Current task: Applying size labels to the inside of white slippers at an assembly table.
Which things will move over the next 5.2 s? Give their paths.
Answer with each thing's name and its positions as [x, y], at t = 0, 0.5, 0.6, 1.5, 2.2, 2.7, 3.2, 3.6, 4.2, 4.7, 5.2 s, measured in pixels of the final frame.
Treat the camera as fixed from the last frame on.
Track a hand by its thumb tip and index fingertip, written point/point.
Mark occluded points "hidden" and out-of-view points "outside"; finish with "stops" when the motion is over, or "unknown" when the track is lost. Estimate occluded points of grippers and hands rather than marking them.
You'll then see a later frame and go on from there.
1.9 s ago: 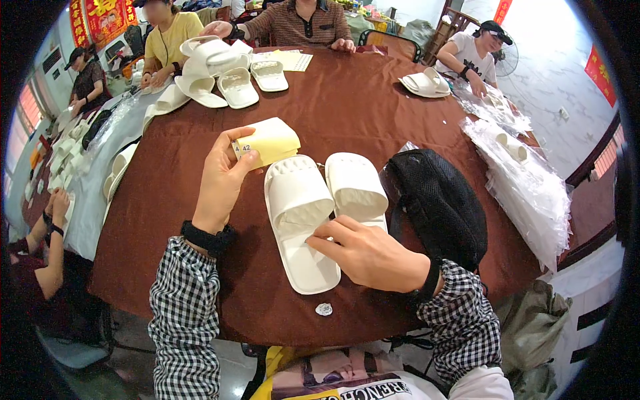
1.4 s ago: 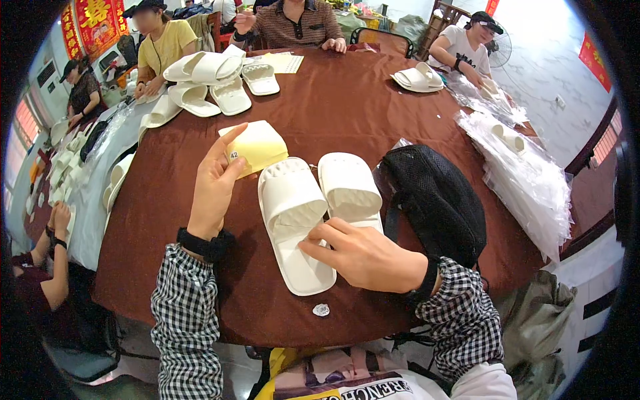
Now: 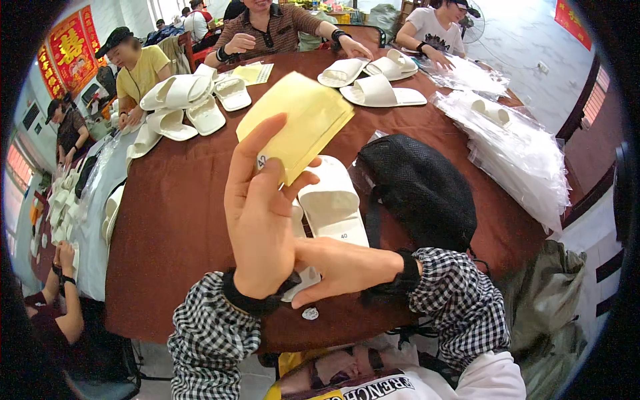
yellow size-label sheets: [297, 122] [331, 131] [266, 117] [250, 182] [236, 192] [240, 189] [126, 182] [89, 209] [220, 144] [229, 171] [230, 173]
white slipper: [298, 235] [298, 235] [298, 235] [229, 226] [213, 203] [208, 201] [118, 198] [60, 209] hidden hidden hidden
white slipper: [332, 208] [332, 208] [332, 208] [292, 229] [262, 218] [257, 214] [145, 196] [69, 224] hidden hidden hidden
left hand: [277, 162]/[281, 118] [327, 205]/[350, 179] [270, 186]/[288, 153] [268, 260]/[260, 186] [252, 254]/[238, 204] [256, 250]/[239, 208] [138, 218]/[119, 192] [116, 217]/[98, 203] [239, 178]/[229, 140] [236, 185]/[235, 166] [238, 190]/[237, 168]
right hand: [298, 298]/[271, 256] [301, 289]/[279, 257] [317, 244]/[301, 216] [313, 223]/[307, 182] [297, 250]/[283, 208] [304, 253]/[287, 212] [305, 249]/[289, 225] [300, 247]/[287, 231] [300, 253]/[286, 238] [307, 259]/[292, 240] [447, 129]/[438, 84]

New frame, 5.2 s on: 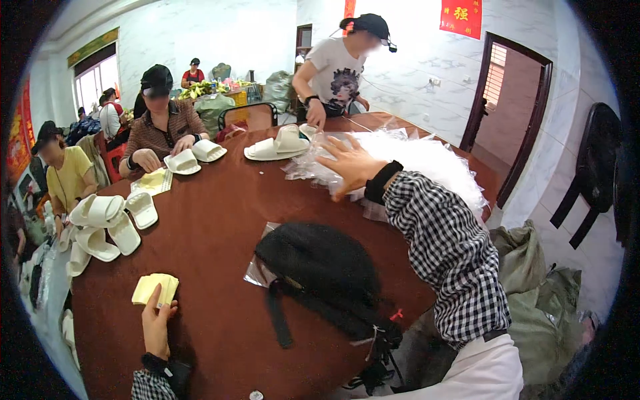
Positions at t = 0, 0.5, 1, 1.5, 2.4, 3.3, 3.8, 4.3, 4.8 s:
stack of clear plastic bags: [405, 172] [383, 165] [380, 168] [391, 169] [407, 175] [412, 177] [419, 169] stops
left hand: [166, 305]/[160, 284] [168, 312]/[162, 293] [167, 312]/[161, 294] [167, 317]/[160, 298] [166, 317]/[159, 298] [166, 316]/[160, 298] [162, 319]/[156, 302] [160, 317]/[153, 298] [162, 321]/[154, 304]
right hand: [335, 198]/[318, 158] [355, 202]/[357, 174] [382, 186]/[365, 167] [390, 173]/[389, 174] [413, 207]/[409, 188] [422, 237]/[418, 204] [435, 194]/[440, 192] [424, 205]/[431, 198] [426, 210]/[432, 202]

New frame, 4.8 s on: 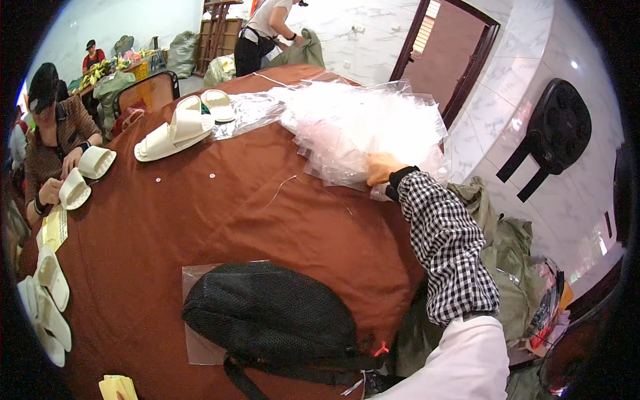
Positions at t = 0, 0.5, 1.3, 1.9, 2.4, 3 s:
yellow size-label sheets: [118, 388] [116, 386] [117, 391] [119, 397] [121, 371] outside
stack of clear plastic bags: [362, 132] [365, 131] [366, 124] [366, 98] [364, 106] [58, 138]
left hand: outside/[121, 394] outside/[119, 393] outside/[120, 397] outside/[120, 398] [137, 387]/[124, 368] outside/[148, 393]
right hand: [369, 182]/[374, 171] [370, 190]/[378, 180] [373, 167]/[366, 152] [398, 143]/[401, 139] [409, 117]/[405, 118] [128, 15]/[130, 29]

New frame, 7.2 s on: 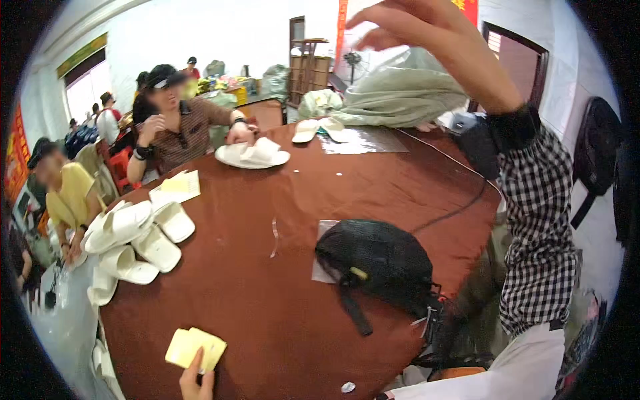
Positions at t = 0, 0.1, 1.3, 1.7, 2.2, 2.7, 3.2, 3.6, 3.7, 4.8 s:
yellow size-label sheets: [195, 350] [195, 351] [222, 310] [226, 313] [228, 314] [217, 299] [210, 290] [213, 281] [218, 286] [218, 286]
left hand: [209, 370]/[201, 349] [205, 369]/[199, 350] [221, 323]/[220, 310] [228, 325]/[225, 314] [229, 325]/[226, 315] [212, 309]/[212, 297] [205, 294]/[205, 280] [209, 288]/[210, 275] [216, 290]/[216, 278] [217, 290]/[218, 278]
right hand: [366, 16]/[332, 5] [438, 50]/[409, 35] [395, 242]/[372, 220] [396, 249]/[371, 228] [397, 249]/[372, 229] [390, 227]/[371, 219] [416, 239]/[398, 228] [406, 233]/[395, 224] [434, 228]/[424, 234] unknown

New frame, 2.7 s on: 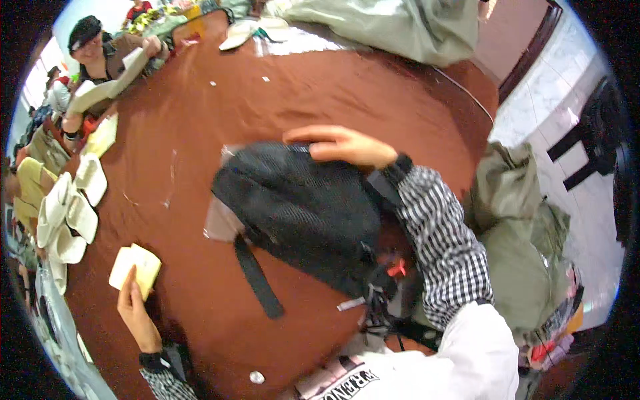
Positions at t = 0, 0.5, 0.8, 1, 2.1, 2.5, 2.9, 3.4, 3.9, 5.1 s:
yellow size-label sheets: [135, 270] [133, 258] [132, 248] [138, 251] [138, 250] [140, 248] [141, 250] [146, 245] [197, 256] [177, 254]
black mesh pouch: [298, 208] [278, 196] stops
left hand: [131, 283]/[131, 268] [128, 264]/[126, 248] [130, 257]/[129, 241] [136, 257]/[136, 242] [138, 256]/[138, 242] [139, 255]/[139, 240] [141, 256]/[141, 242] [153, 259]/[137, 233] [205, 273]/[180, 238] [181, 269]/[166, 246]
right hand: [310, 157]/[288, 144] [346, 177]/[322, 157] [331, 167]/[318, 152] [361, 172]/[350, 177] unknown

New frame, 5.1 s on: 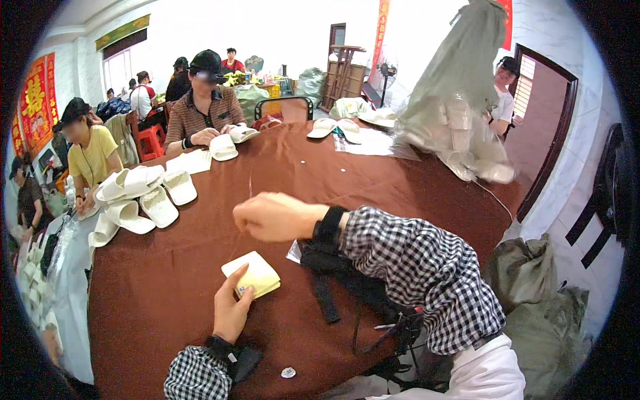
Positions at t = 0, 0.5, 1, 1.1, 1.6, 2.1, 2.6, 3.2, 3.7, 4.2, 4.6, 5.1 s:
clear plastic slipper bag: hidden [468, 172] [468, 172] [468, 172] [433, 165] [415, 135] [371, 102] [420, 113] [512, 171] [498, 203] [486, 200] [486, 209]
white slipper: hidden hidden [410, 165] [410, 165] [406, 164] [392, 148] [364, 107] [382, 192] stops
white slipper: hidden hidden [432, 179] [432, 179] [440, 173] [430, 145] [395, 129] [416, 183] [424, 217] stops
right hand: [253, 220]/[250, 217] [390, 165]/[395, 152] [447, 198]/[444, 195] [438, 203]/[435, 193] [408, 185]/[408, 188] [435, 83]/[428, 85] [416, 53]/[408, 54] [465, 41]/[456, 36] [536, 174]/[530, 173] [492, 231]/[487, 232] [461, 218]/[469, 212] [423, 208]/[426, 189]

